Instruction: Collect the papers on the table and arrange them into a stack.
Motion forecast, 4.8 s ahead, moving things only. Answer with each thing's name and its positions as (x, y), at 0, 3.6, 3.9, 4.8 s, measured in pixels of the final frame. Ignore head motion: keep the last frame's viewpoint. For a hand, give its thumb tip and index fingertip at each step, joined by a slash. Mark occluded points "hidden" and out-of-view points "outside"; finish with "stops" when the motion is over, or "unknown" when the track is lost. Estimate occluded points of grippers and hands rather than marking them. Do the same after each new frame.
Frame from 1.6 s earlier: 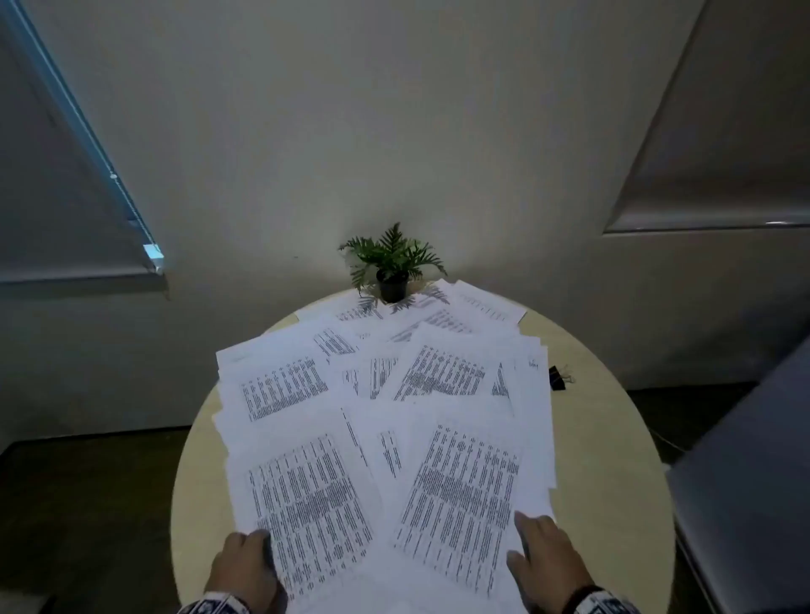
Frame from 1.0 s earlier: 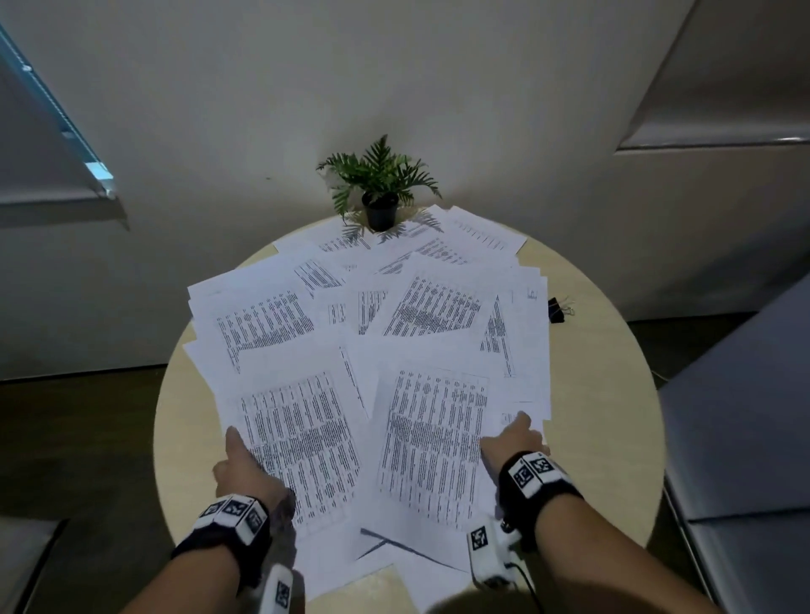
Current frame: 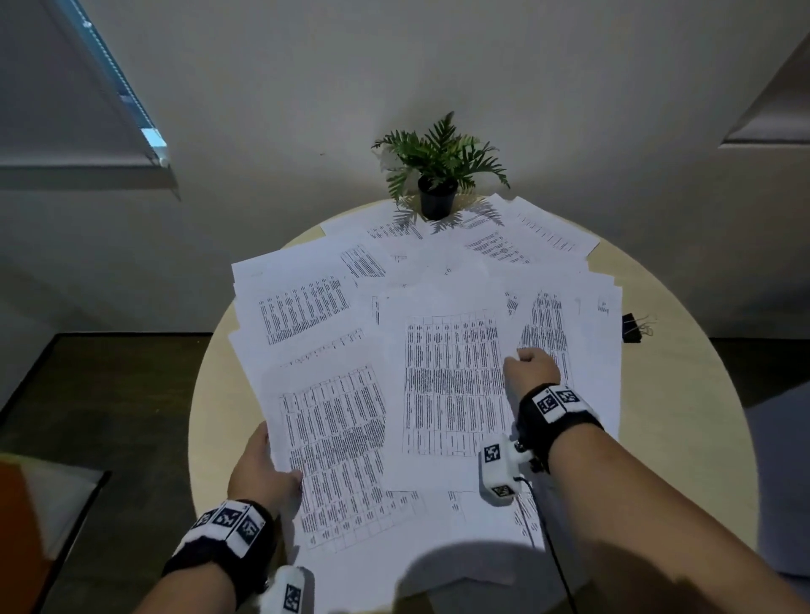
stack of printed white papers: (449, 386) (364, 411) (349, 406) (371, 330)
left hand: (295, 473)/(283, 426) (270, 452)/(257, 441) (289, 431)/(253, 428) (277, 347)/(252, 321)
right hand: (510, 361)/(510, 356) (402, 381)/(415, 352) (395, 398)/(389, 365) (454, 315)/(478, 305)

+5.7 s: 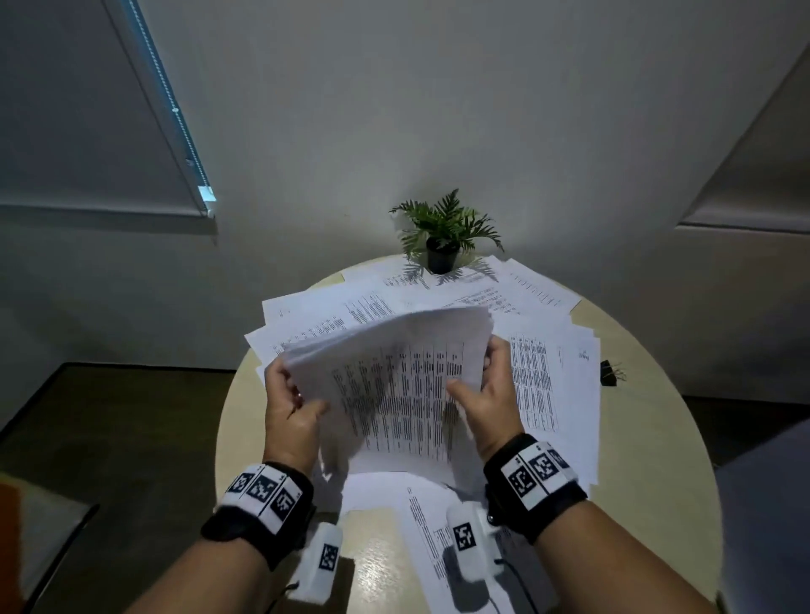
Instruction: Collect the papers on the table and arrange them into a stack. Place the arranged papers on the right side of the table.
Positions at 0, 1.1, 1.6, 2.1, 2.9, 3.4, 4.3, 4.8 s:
stack of printed white papers: (395, 392) (386, 362) (388, 382) (397, 375) (373, 439) (364, 423) (619, 499) (641, 482)
left hand: (325, 406)/(306, 356) (324, 363)/(321, 339) (339, 400)/(327, 378) (340, 402)/(338, 391) (320, 441)/(320, 443) (310, 428)/(310, 431) (565, 515)/(577, 478) (598, 487)/(599, 467)
right hand: (449, 381)/(467, 337) (442, 345)/(451, 318) (437, 393)/(458, 351) (439, 394)/(446, 372) (522, 465)/(534, 435) (483, 437)/(493, 407) (697, 511)/(686, 464) (701, 487)/(690, 465)

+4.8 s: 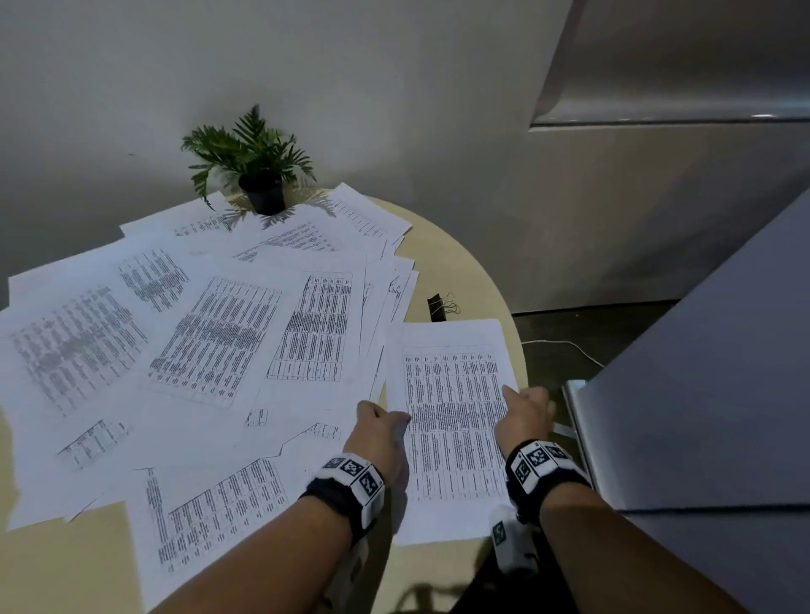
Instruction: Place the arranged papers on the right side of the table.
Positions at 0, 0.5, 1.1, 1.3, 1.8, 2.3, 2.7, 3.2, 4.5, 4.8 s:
stack of printed white papers: (315, 324) (315, 324) (299, 322) (283, 318) (244, 308) (248, 376) (184, 412) (172, 404) (191, 394) (228, 366)
left hand: (395, 438)/(405, 415) (203, 388)/(196, 373) (175, 387)/(156, 352) (183, 371)/(165, 358) (88, 427)/(72, 433) (48, 446)/(46, 437) (50, 492)/(37, 485) (39, 454)/(16, 466) (108, 416)/(145, 431) (135, 363)/(143, 355)
right hand: (507, 416)/(500, 395) (357, 367)/(349, 372) (330, 363)/(371, 345) (329, 360)/(359, 346) (301, 318)/(294, 314) (338, 391)/(331, 385) (301, 391)/(293, 390) (316, 364)/(306, 367) (265, 393)/(288, 368) (300, 367)/(295, 359)

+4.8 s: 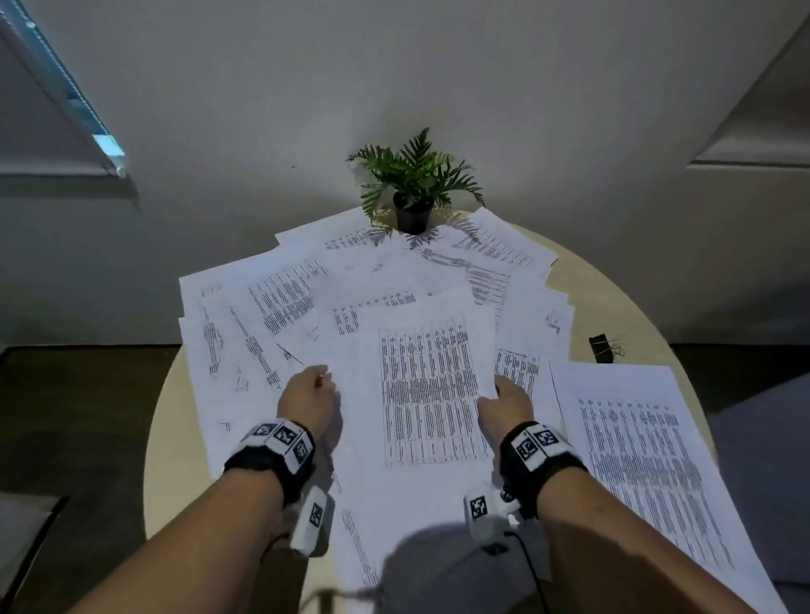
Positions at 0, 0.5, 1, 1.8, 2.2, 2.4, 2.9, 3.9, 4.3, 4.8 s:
stack of printed white papers: (427, 395) (414, 400) (441, 376) (417, 327) (419, 349) (412, 396) (384, 410) (406, 375) (411, 378) (411, 401)
left hand: (327, 380)/(325, 370) (311, 329)/(302, 334) (262, 426)/(257, 417) (281, 525)/(296, 478) (309, 453)/(311, 465) (306, 434)/(314, 457) (310, 428)/(308, 399) (326, 397)/(298, 337) (334, 404)/(307, 340) (338, 380)/(329, 364)
right hand: (487, 401)/(476, 391) (458, 419)/(470, 392) (505, 378)/(494, 369) (481, 354)/(480, 325) (485, 370)/(472, 350) (473, 409)/(459, 384) (436, 412)/(452, 374) (500, 335)/(536, 273) (531, 247)/(595, 152) (535, 301)/(564, 236)

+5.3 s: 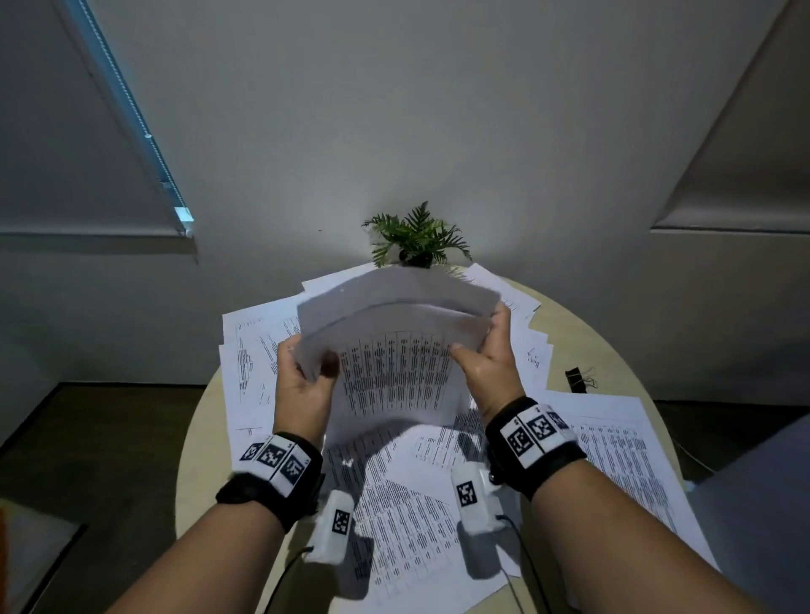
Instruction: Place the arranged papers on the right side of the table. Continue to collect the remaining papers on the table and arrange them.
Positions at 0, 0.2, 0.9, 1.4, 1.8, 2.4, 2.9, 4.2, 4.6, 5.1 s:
stack of printed white papers: (395, 357) (393, 361) (388, 380) (390, 364) (400, 368) (425, 354) (607, 493) (621, 488) stops
stack of printed white papers: hidden hidden hidden hidden hidden hidden (476, 420) (476, 420) (466, 414) (442, 388)
left hand: (338, 353)/(317, 334) (337, 361)/(314, 329) (335, 353)/(326, 331) (341, 360)/(328, 340) (338, 384)/(327, 357) (370, 365)/(372, 350) (547, 486)/(545, 466) (346, 408)/(326, 392) (357, 410)/(334, 388) (349, 380)/(341, 390)
right hand: (453, 347)/(473, 290) (469, 321)/(489, 251) (449, 343)/(451, 325) (446, 364)/(450, 341) (451, 389)/(459, 352) (488, 377)/(488, 357) (679, 526)/(678, 489) (501, 447)/(525, 433) (492, 445)/(523, 427) (494, 390)/(493, 391)

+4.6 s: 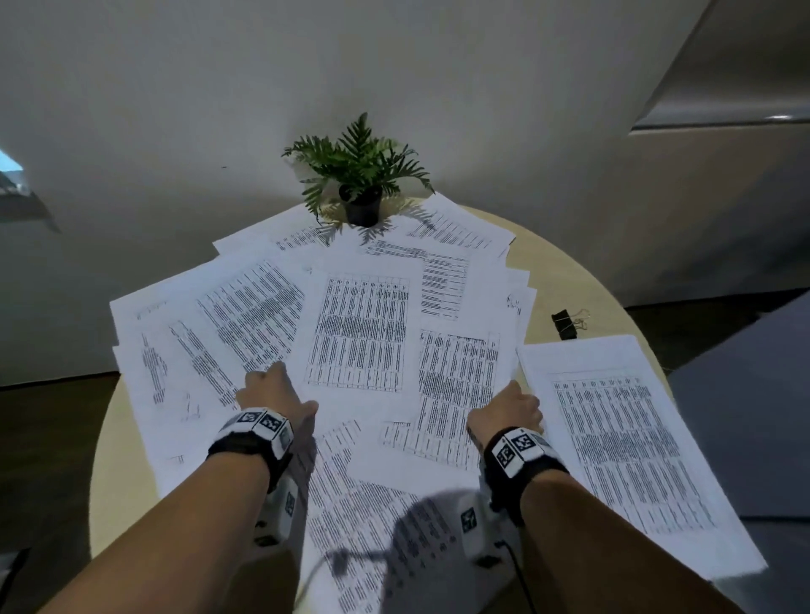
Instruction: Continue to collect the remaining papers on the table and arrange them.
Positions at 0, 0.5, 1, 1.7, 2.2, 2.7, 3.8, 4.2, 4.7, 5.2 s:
stack of printed white papers: (449, 390) (419, 369) (410, 378) (381, 433) (342, 489) (355, 503) (347, 384) (339, 397) (334, 386) (336, 377)
left hand: (316, 406)/(282, 381) (299, 371)/(291, 385) (253, 481)/(243, 484) (269, 543)/(273, 513) (274, 500)/(254, 492) (290, 520)/(275, 531) (262, 410)/(222, 361) (260, 409)/(221, 361) (245, 379)/(226, 352) (244, 367)/(232, 342)
right hand: (483, 419)/(513, 390) (482, 361)/(482, 364) (464, 334)/(465, 342) (453, 388)/(451, 376) (423, 453)/(419, 437) (414, 440)/(411, 443) (413, 372)/(437, 317) (419, 359)/(432, 293) (422, 329)/(448, 233) (428, 324)/(413, 255)

